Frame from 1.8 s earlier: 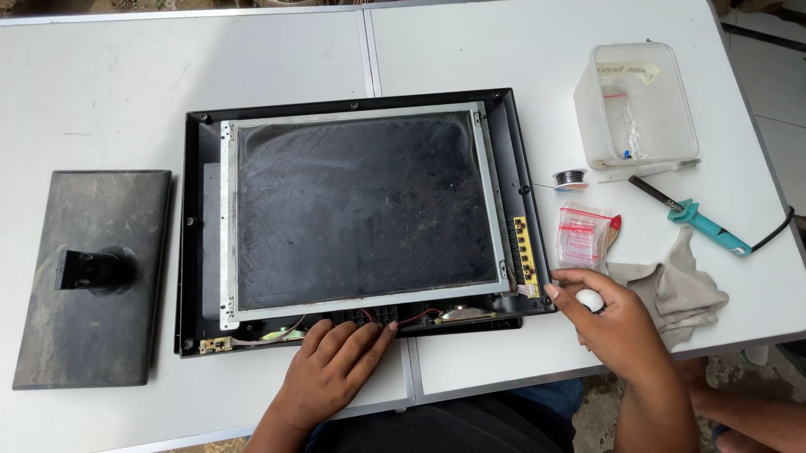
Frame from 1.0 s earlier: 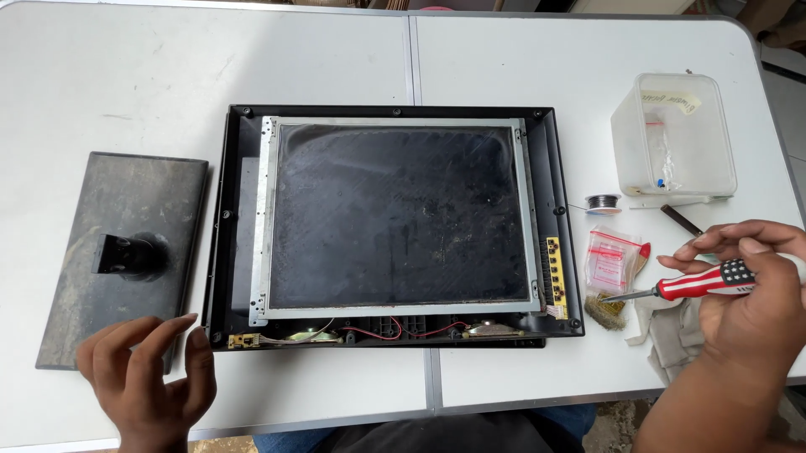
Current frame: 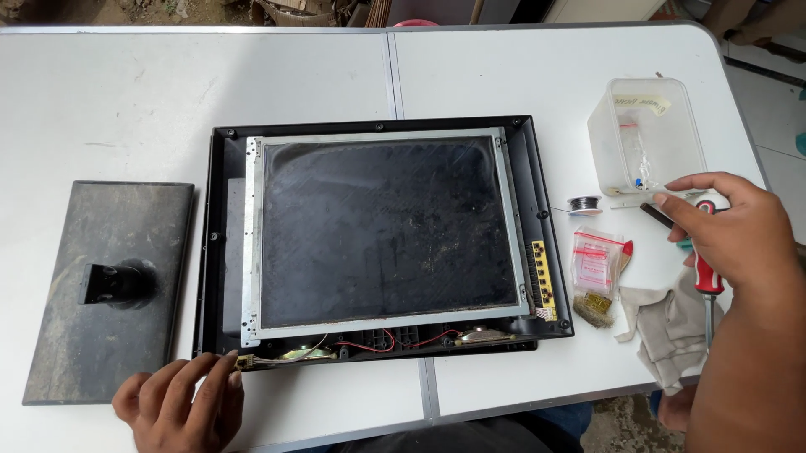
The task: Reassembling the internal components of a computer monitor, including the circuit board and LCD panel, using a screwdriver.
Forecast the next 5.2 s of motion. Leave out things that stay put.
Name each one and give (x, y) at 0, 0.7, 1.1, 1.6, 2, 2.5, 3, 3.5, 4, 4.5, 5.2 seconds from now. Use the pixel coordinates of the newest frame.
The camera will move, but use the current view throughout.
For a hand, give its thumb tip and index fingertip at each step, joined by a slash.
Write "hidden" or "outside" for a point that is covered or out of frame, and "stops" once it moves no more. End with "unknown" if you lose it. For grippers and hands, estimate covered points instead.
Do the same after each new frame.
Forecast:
stars-and-stripes screwdriver: (708, 273) (644, 230) (640, 248) (648, 259) hidden hidden hidden hidden (609, 379) (613, 327) (617, 269)
clear plastic parts container: (646, 140) (639, 159) (637, 169) (648, 168) (649, 186) (524, 253) (491, 269) (488, 265) (480, 258) (488, 259) (488, 257)
left hand: (235, 368)/(230, 354) (475, 345)/(478, 279) (493, 344)/(496, 281) (493, 336)/(496, 279) (494, 338)/(496, 280) (481, 338)/(446, 258) (466, 346)/(452, 287) (469, 338)/(448, 272) (466, 334)/(440, 266) (477, 334)/(439, 263) (485, 340)/(442, 267)
right hand: (657, 198)/(668, 193) (624, 222)/(627, 213) (620, 237)/(623, 222) (635, 235)/(639, 225) (651, 276)/(636, 266) (561, 348)/(546, 339) (524, 363)/(516, 349) (522, 362)/(516, 337) (567, 346)/(581, 355) (572, 309)/(538, 300) (519, 298)/(508, 303)

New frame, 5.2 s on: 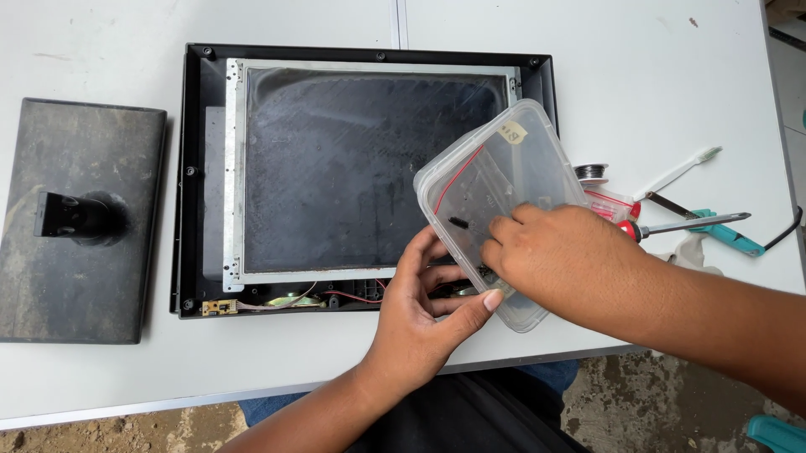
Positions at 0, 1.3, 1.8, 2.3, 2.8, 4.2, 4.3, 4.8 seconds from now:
stars-and-stripes screwdriver: (633, 232) outside outside (760, 297) (634, 299) (566, 308) (577, 291) (614, 273)
clear plastic parts container: (506, 208) (611, 159) (673, 112) (656, 110) stops
small screw: hidden hidden (745, 235) (697, 221) (571, 252) (445, 275) (446, 278) (458, 284)
left hand: (492, 299)/(447, 220) (606, 197)/(544, 152) (711, 98)/(651, 119) (633, 134)/(618, 130) (560, 272)/(576, 250) (438, 283)/(442, 282) (442, 286)/(443, 285) (450, 295)/(451, 282)
right hand: (524, 258)/(512, 263) (734, 218)/(738, 217) (760, 234)/(762, 231) (712, 229)/(710, 227) (575, 256)/(573, 254) (536, 277)/(546, 266) (606, 267)/(623, 260) (702, 229)/(716, 239)

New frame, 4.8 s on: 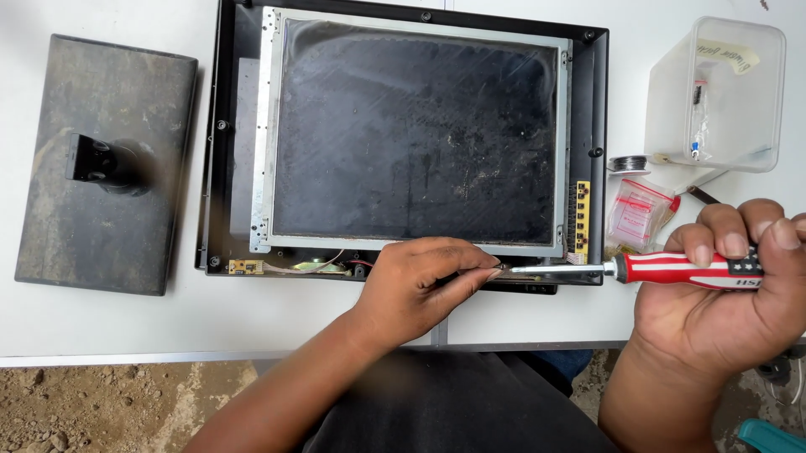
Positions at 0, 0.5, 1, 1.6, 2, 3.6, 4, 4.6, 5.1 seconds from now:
stars-and-stripes screwdriver: (667, 269) (660, 264) (639, 264) (543, 257) (519, 268) (591, 252) (579, 249) (604, 239) (498, 224)
small screw: (502, 267) (504, 268) (492, 269) (422, 262) (394, 266) (481, 210) (471, 212) (495, 197) (368, 221)
left hand: (493, 278)/(495, 265) (496, 278)/(498, 266) (464, 274)/(485, 263) (398, 275)/(411, 261) (367, 276)/(383, 261) unknown
right hand: (779, 230)/(794, 242) (755, 222)/(778, 234) (734, 228)/(743, 234) (586, 246)/(569, 242) (549, 276)/(533, 254) (633, 263)/(607, 247) (619, 262)/(593, 244) (650, 251)/(625, 233) (535, 229)/(531, 207)

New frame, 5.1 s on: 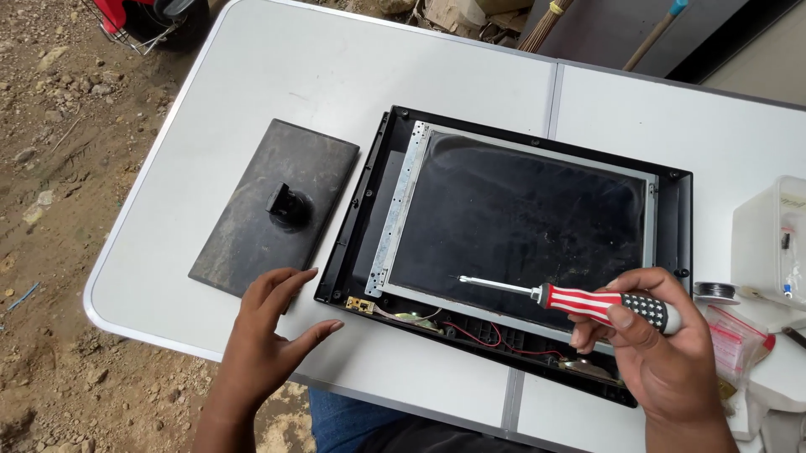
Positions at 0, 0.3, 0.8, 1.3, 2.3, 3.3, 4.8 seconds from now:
stars-and-stripes screwdriver: (579, 302) (500, 277) (472, 258) (502, 256) (486, 268) (458, 260) (441, 262)
small screw: (462, 278) (389, 290) (370, 279) (395, 273) (381, 287) (363, 279) (357, 282)
left hand: (336, 328)/(315, 273) (353, 322)/(342, 288) (340, 301)/(343, 291) (338, 286)/(341, 288) (343, 303)/(344, 295) (336, 296)/(346, 285) (336, 295)/(342, 295)
right hand: (616, 311)/(611, 293) (522, 284)/(524, 259) (492, 258)/(495, 238) (523, 251)/(529, 234) (506, 265)/(510, 249) (470, 262)/(476, 242) (445, 271)/(455, 244)

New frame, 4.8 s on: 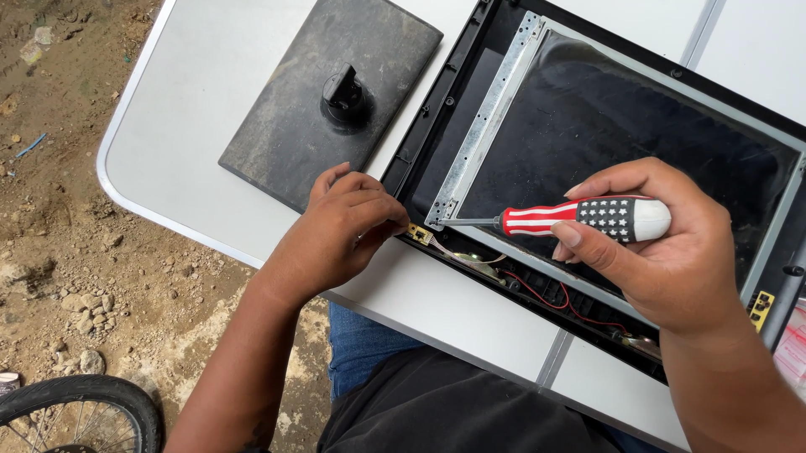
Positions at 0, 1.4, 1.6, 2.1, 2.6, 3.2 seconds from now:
stars-and-stripes screwdriver: (554, 220) (539, 228) (535, 227) (524, 223) (509, 220) (472, 214)
small screw: (437, 221) (424, 230) (422, 227) (414, 226) (403, 229) (396, 231)
left hand: (397, 227)/(405, 229) (402, 235)/(410, 225) (401, 231)/(406, 226) (403, 231)/(406, 225) (398, 229)/(396, 207) (396, 230)/(401, 215)
right hand: (558, 232)/(580, 201) (540, 244)/(563, 209) (534, 245)/(561, 207) (526, 240)/(549, 202) (509, 235)/(530, 202) (460, 236)/(481, 195)

